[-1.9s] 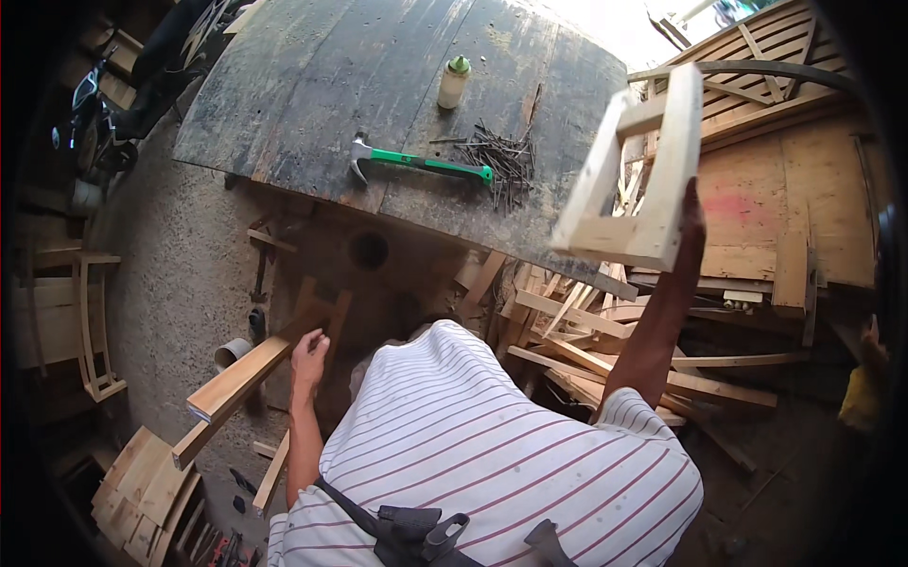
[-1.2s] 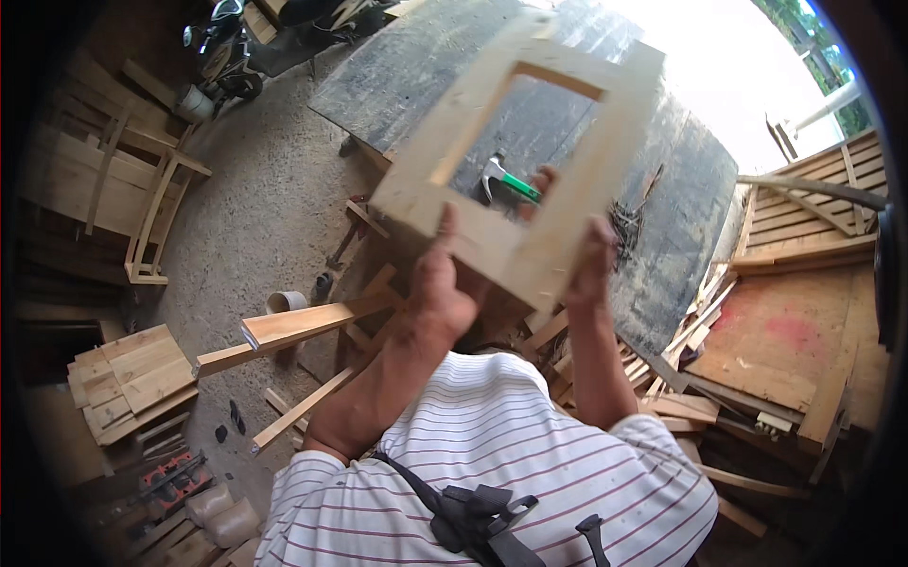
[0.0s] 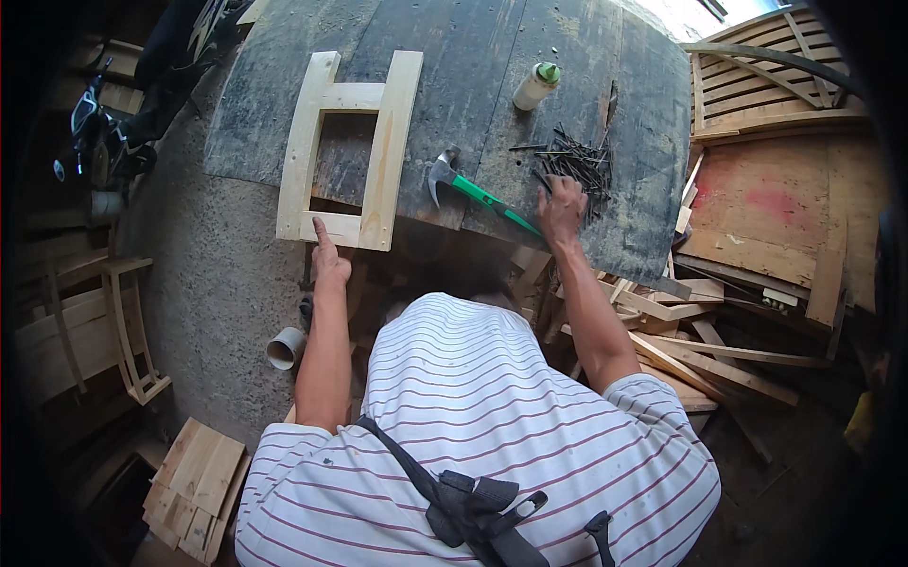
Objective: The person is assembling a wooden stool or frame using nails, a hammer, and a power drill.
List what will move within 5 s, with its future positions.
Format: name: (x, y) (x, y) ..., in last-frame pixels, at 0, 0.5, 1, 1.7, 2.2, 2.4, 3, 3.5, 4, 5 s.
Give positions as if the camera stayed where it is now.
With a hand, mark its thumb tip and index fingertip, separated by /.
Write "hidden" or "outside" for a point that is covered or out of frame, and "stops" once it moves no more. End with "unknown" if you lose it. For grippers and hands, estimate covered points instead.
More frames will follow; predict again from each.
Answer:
left hand: (313, 216)/(332, 236) (339, 224)/(364, 235) (380, 233)/(380, 229) (382, 230)/(381, 231) (381, 226)/(384, 227) (386, 227)/(386, 227) (387, 225)/(386, 226) (395, 219)/(398, 219) (392, 218)/(390, 217) (391, 224)/(388, 227)
right hand: (537, 191)/(545, 180) (543, 185)/(552, 177) (480, 187)/(477, 180) (394, 242)/(390, 235) (389, 246)/(389, 240) (389, 243)/(392, 240) (389, 241)/(393, 238) (393, 238)/(399, 235) (405, 238)/(402, 228) (396, 217)/(402, 216)

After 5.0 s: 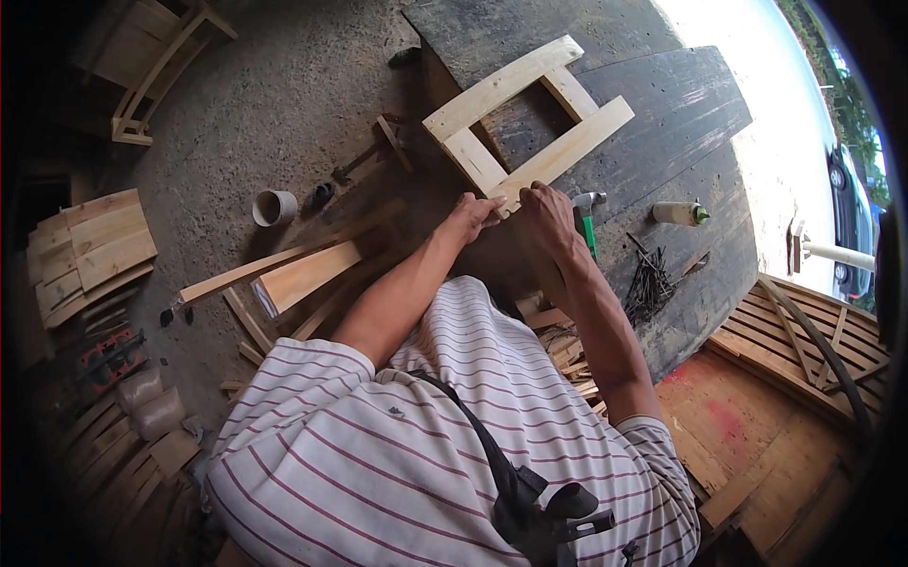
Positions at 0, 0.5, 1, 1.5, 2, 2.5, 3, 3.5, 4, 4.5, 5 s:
pale wooden ladder-shaped side frame: (528, 123) (529, 118) (526, 121) (512, 114) (370, 230) (252, 316) (250, 305) (256, 292) (250, 298) (254, 294) (237, 332)
green-handled claw hammer: (589, 231) (589, 231) (589, 231) (581, 243) (622, 287) (496, 322) (441, 332) (446, 319) (444, 319) (448, 319) (349, 411)
dark steel nail: hidden hidden hidden (457, 172) (301, 368) (214, 383) (234, 363) (248, 352) (244, 363) stops
dark steel nail: hidden hidden hidden (471, 164) (319, 353) (223, 374) (242, 355) (256, 346) (252, 359) stops
left hand: (507, 199)/(496, 199) (501, 196)/(499, 199) (490, 177)/(491, 186) (441, 119)/(444, 139) (244, 319)/(269, 270) (185, 365)/(200, 333) (207, 339)/(221, 324) (218, 332)/(226, 308) (211, 340)/(228, 329) (214, 339)/(227, 324) (213, 347)/(222, 323)
right hand: (529, 200)/(530, 203) (514, 201)/(516, 202) (521, 207)/(531, 189) (568, 255)/(585, 248) (641, 277)/(636, 246) (494, 295)/(483, 287) (418, 299)/(426, 303) (423, 287)/(436, 296) (423, 288)/(437, 302) (427, 288)/(437, 296) (356, 413)/(342, 396)

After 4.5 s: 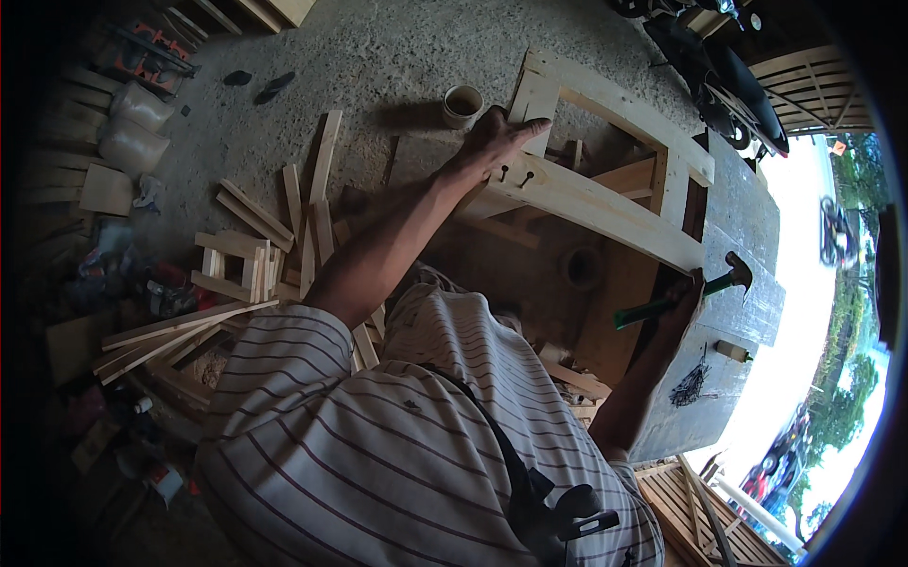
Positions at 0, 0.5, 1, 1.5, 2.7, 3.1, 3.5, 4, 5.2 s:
green-handled claw hammer: (690, 295) (637, 298) (560, 262) (562, 300) (560, 281) (567, 274) (772, 331) (781, 342) (570, 227)
dark steel nail: (504, 173) (510, 178) (540, 180) (544, 181) (548, 181) (538, 181) (533, 178) (526, 178) hidden
dark steel nail: (526, 180) (533, 184) (561, 187) (564, 187) (568, 188) (559, 187) (553, 185) (550, 182) hidden
left hand: (547, 125)/(526, 129) (546, 128)/(546, 126) (556, 132)/(543, 118) (558, 133)/(539, 119) (555, 134)/(543, 126) (556, 134)/(540, 113) (552, 132)/(537, 110) (551, 134)/(540, 113) (552, 131)/(542, 100)
right hand: (698, 269)/(690, 278) (634, 303)/(645, 281) (553, 275)/(551, 245) (555, 297)/(555, 291) (561, 290)/(549, 258) (568, 296)/(560, 259) (695, 301)/(702, 277) (750, 298)/(744, 280) (599, 251)/(605, 227)

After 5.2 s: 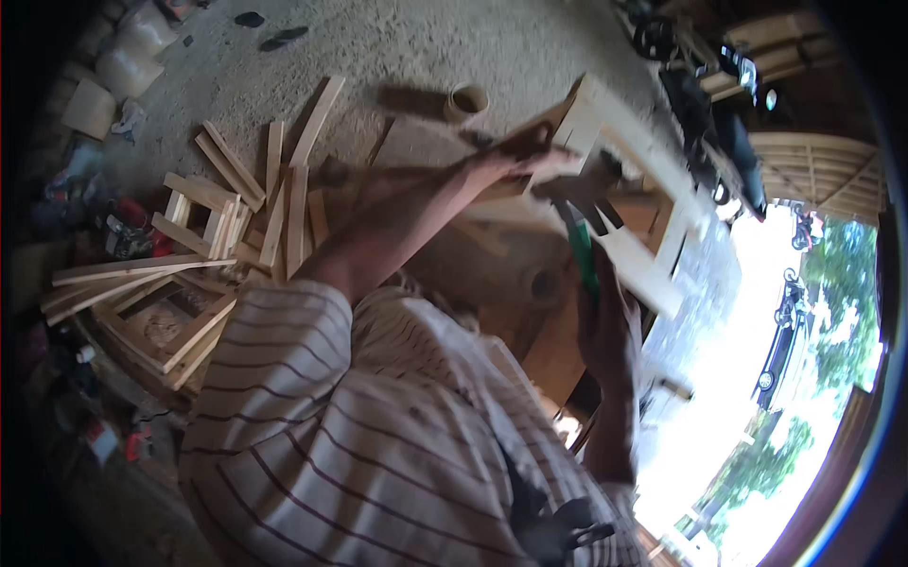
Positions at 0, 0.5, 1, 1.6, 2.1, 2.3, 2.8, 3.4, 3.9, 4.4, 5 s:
pale wooden ladder-shaped side frame: (620, 184) (618, 181) (616, 184) (620, 187) (619, 186) (621, 189) (639, 204) (639, 204) (639, 204) (622, 201) (623, 199)
green-handled claw hammer: (586, 255) (601, 260) (607, 252) (739, 311) (731, 340) (564, 258) (664, 320) (616, 265) (622, 268) (557, 309) (561, 297)
dark steel nail: hidden hidden hidden (530, 190) (531, 187) hidden hidden hidden hidden (513, 179) (514, 181)
dark steel nail: hidden hidden hidden (557, 197) (558, 195) (556, 194) (551, 193) (537, 186) (547, 191) (533, 186) (535, 186)
left hand: (580, 159)/(573, 126) (571, 158)/(569, 126) (574, 161)/(570, 140) (575, 160)/(574, 139) (579, 157)/(575, 144) (579, 151)/(574, 141) (543, 190)/(561, 176) (545, 198)/(551, 186) (541, 201)/(557, 172) (577, 152)/(548, 139) (581, 154)/(552, 135)
right hand: (612, 285)/(622, 264) (610, 296)/(623, 262) (614, 288)/(620, 267) (690, 320)/(677, 306) (659, 341)/(697, 301) (561, 286)/(577, 249) (647, 333)/(668, 307) (608, 299)/(640, 252) (609, 305)/(642, 263) (552, 316)/(565, 296) (555, 311)/(567, 293)

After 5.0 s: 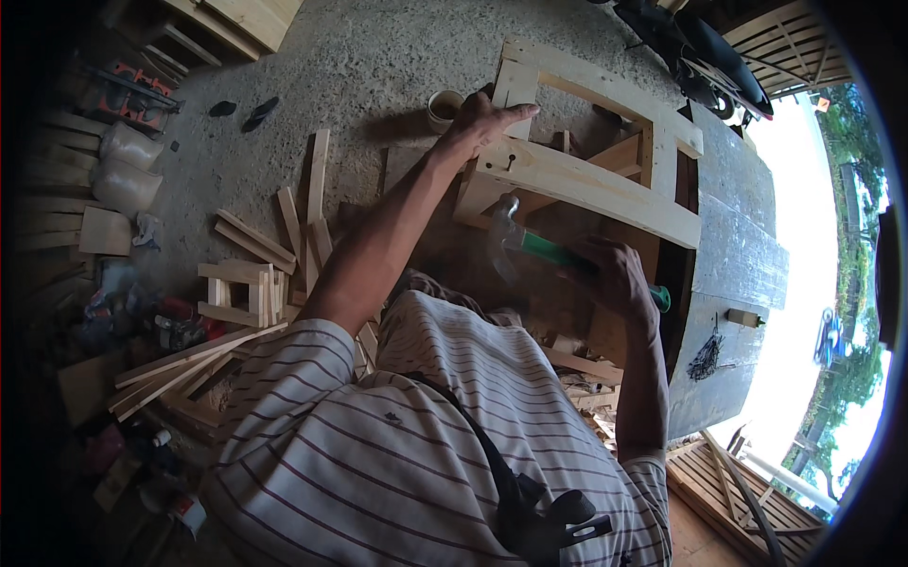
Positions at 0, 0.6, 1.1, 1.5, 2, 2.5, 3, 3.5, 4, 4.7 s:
green-handled claw hammer: (567, 258) (621, 213) (577, 202) (776, 285) (767, 280) (705, 254) (641, 220) (746, 262) (606, 298) (583, 342)
wooden frame assembly with long rails: (514, 203) (514, 203) (514, 203) (514, 203) (514, 203) (514, 203) (514, 203) (514, 203) (514, 203) (511, 166)
dark steel nail: (490, 164) (494, 164) (494, 162) (496, 161) (494, 162) (495, 162) (497, 164) (498, 162) (487, 162) (434, 181)
dark steel nail: (511, 162) (515, 159) (515, 161) (514, 162) (514, 164) (513, 166) (514, 168) (518, 167) (508, 168) (452, 186)
left hand: (538, 113)/(509, 108) (538, 114)/(505, 106) (542, 115)/(519, 105) (537, 109)/(510, 102) (537, 114)/(509, 106) (537, 114)/(511, 99) (537, 111)/(518, 96) (536, 111)/(516, 98) (527, 99)/(498, 83) (561, 111)/(574, 63)
right hand: (565, 273)/(573, 252) (624, 249)/(632, 229) (609, 236)/(606, 195) (718, 255)/(733, 215) (707, 249)/(716, 220) (668, 261)/(660, 230) (643, 248)/(643, 214) (660, 246)/(665, 217) (592, 307)/(599, 299) (550, 351)/(560, 352)

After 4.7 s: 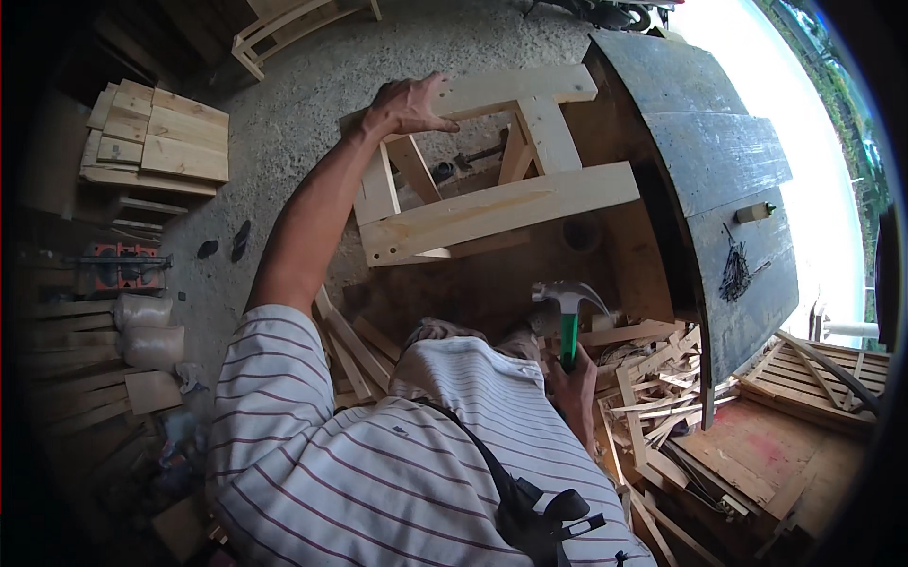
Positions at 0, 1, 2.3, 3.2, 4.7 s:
pale wooden ladder-shaped side frame: (482, 159) (532, 209) (493, 153) (485, 165) (486, 158)
green-handled claw hammer: (569, 337) (631, 312) (703, 215) stops
wooden frame assembly with long rails: (461, 191) (516, 231) (560, 203) (550, 219) (559, 198)
left hand: (448, 133)/(440, 79) (496, 188)/(480, 193) (523, 220)/(507, 249) (560, 228)/(534, 186) (517, 234)/(489, 193)
right hand: (548, 354)/(561, 350) (620, 319)/(626, 322) (576, 229)/(578, 184) (570, 228)/(569, 211) (734, 237)/(735, 235)

